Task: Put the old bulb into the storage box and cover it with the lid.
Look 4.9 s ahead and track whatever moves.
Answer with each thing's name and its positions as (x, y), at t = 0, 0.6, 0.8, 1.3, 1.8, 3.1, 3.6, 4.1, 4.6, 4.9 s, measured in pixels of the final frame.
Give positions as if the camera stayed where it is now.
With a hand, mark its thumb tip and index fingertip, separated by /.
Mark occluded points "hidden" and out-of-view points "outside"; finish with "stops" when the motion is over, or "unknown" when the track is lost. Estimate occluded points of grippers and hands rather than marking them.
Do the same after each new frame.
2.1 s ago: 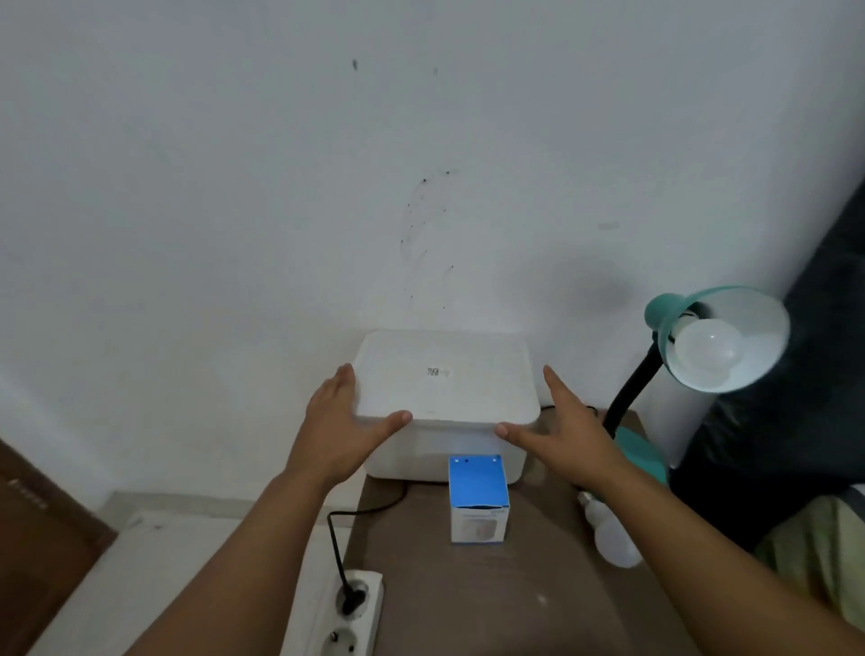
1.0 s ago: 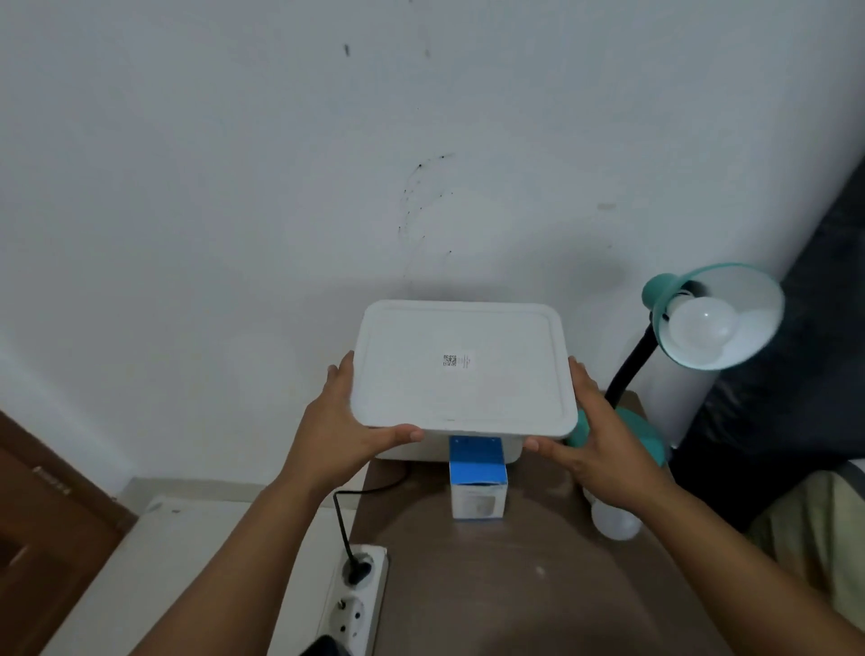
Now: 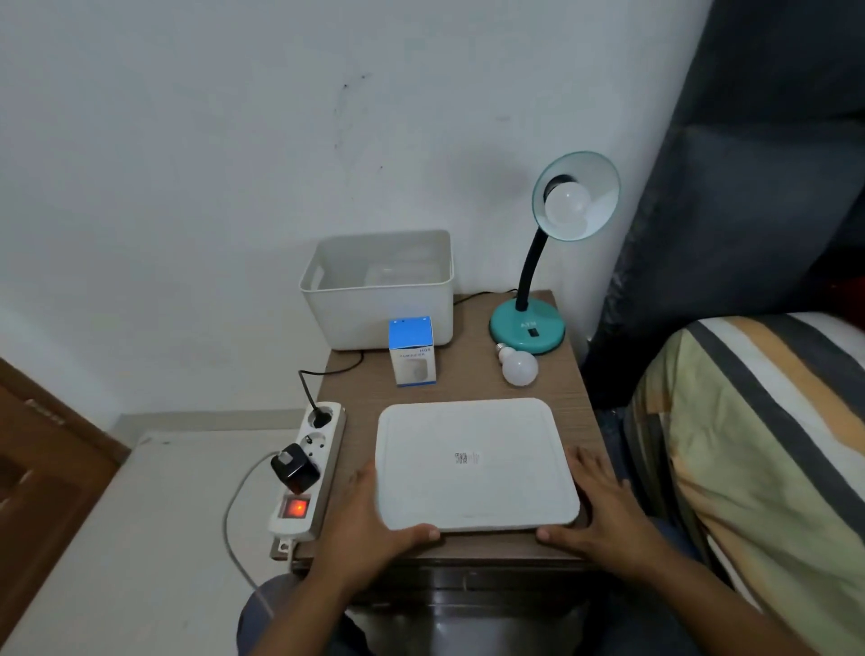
old white light bulb: (518, 365) (518, 365) (518, 365) (518, 365) (514, 364) (427, 250) (415, 268) stops
left hand: (442, 533)/(394, 457) (440, 527)/(370, 458) (441, 531)/(372, 456) (395, 390)/(364, 365) (349, 296)/(293, 275) (337, 288)/(297, 273) (338, 291)/(294, 275) (339, 292)/(297, 271) (389, 376)/(353, 343) (424, 486)/(385, 435)
right hand: (536, 526)/(563, 436) (532, 533)/(565, 445) (531, 535)/(566, 444) (516, 415)/(526, 380) (498, 377)/(508, 339) (418, 261)/(426, 231) (408, 276)/(411, 251) (423, 262)/(431, 229) (504, 387)/(518, 346) (522, 483)/(548, 417)

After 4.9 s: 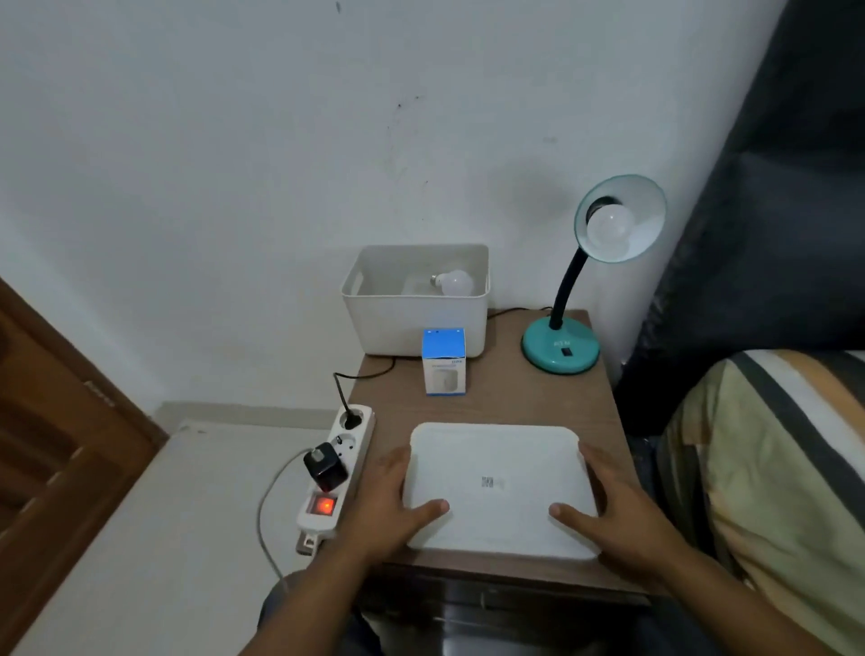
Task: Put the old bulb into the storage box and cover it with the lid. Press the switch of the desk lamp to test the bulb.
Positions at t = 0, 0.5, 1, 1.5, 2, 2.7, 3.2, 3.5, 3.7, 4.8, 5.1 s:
white plastic box lid: (499, 487) (499, 487) (503, 478) (486, 375) (433, 287) (423, 274) stops
left hand: (450, 497)/(414, 442) (445, 541)/(398, 459) (447, 538)/(402, 457) (424, 428)/(382, 355) (379, 316)/(345, 268) (374, 298)/(351, 262) (373, 301)/(347, 265) (373, 297)/(349, 274) (371, 298)/(359, 286) (554, 388)/(540, 345) (563, 378)/(545, 337)
right hand: (550, 503)/(580, 439) (554, 556)/(593, 460) (557, 556)/(599, 457) (537, 434)/(583, 339) (465, 316)/(508, 253) (451, 298)/(490, 250) (450, 305)/(488, 254) (449, 303)/(488, 256) (452, 300)/(491, 254) (578, 399)/(596, 364) (567, 379)/(581, 345)

